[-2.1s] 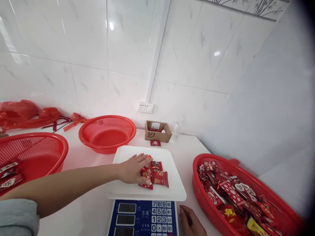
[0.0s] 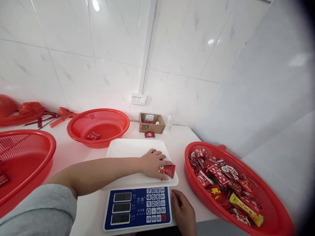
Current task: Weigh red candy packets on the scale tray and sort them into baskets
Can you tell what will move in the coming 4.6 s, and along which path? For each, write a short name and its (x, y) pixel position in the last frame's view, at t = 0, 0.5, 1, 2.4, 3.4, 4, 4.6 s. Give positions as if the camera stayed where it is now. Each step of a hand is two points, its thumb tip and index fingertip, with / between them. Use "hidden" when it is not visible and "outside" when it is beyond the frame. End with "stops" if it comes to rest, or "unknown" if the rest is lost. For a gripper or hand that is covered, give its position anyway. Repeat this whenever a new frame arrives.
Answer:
bunch of three patterned red candy packets: (165, 170) (154, 159) (116, 119) (105, 137) stops
left hand: (169, 181)/(172, 165) (156, 160)/(155, 154) (120, 116)/(118, 117) (103, 151)/(106, 151) stops
right hand: (173, 193)/(170, 193) (173, 194)/(170, 193) (171, 194)/(170, 192) (200, 174)/(197, 168) unknown

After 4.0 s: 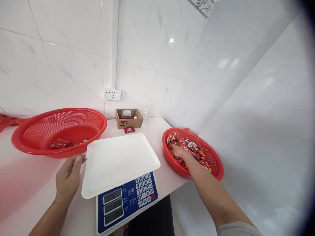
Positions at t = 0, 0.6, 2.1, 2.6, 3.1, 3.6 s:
black and red candy packet: hidden hidden (126, 142) (128, 147) (128, 147) (122, 148)
red candy packet with large gold character: hidden hidden (132, 148) (136, 156) (127, 165) hidden
right hand: (166, 150)/(167, 148) (173, 143)/(174, 141) (128, 146)/(130, 141) (132, 154)/(132, 147) (119, 162)/(122, 147) (110, 169)/(110, 156)

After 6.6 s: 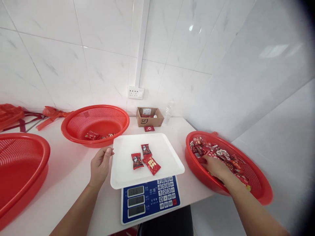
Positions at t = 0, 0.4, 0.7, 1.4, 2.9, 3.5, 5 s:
plain red candy packet: hidden (193, 151) (160, 153) (159, 154) (159, 154) (158, 145) (156, 147)
red candy packet with round white logo: hidden hidden hidden hidden (171, 162) (159, 159) (161, 163)

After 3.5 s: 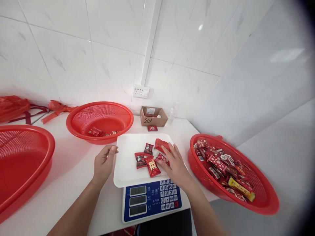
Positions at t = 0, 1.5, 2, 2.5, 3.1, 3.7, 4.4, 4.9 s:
black and red candy packet: (140, 160) (140, 160) (140, 160) (140, 160) (140, 160) (140, 160) (140, 160) (138, 153)
red candy packet with gold lettering: hidden hidden (215, 173) (214, 166) (149, 161) stops
left hand: (114, 148)/(117, 149) (113, 147)/(117, 150) (114, 147)/(116, 150) (114, 147)/(117, 150) (112, 146)/(116, 150) (112, 148)/(117, 151) (141, 168)/(144, 155) (141, 152)/(142, 150)
right hand: (158, 160)/(160, 148) (210, 179)/(203, 178) (209, 171)/(204, 168) (210, 161)/(208, 159) (160, 150)/(158, 147) (183, 158)/(182, 157) (164, 153)/(159, 143) (170, 148)/(162, 137)

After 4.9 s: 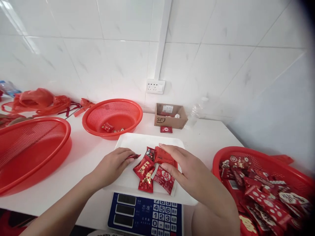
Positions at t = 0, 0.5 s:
black and red candy packet: (134, 157) (149, 161)
left hand: (133, 158)/(138, 155) (158, 164)/(156, 163)
right hand: (164, 163)/(157, 146) (154, 172)/(158, 168)

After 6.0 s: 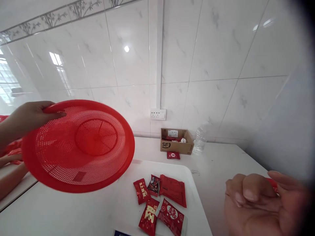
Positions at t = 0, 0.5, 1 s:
small red plastic basket: hidden (121, 128) (126, 143)
right hand: (293, 193)/(273, 178) (303, 202)/(269, 183) (274, 192)/(248, 178)

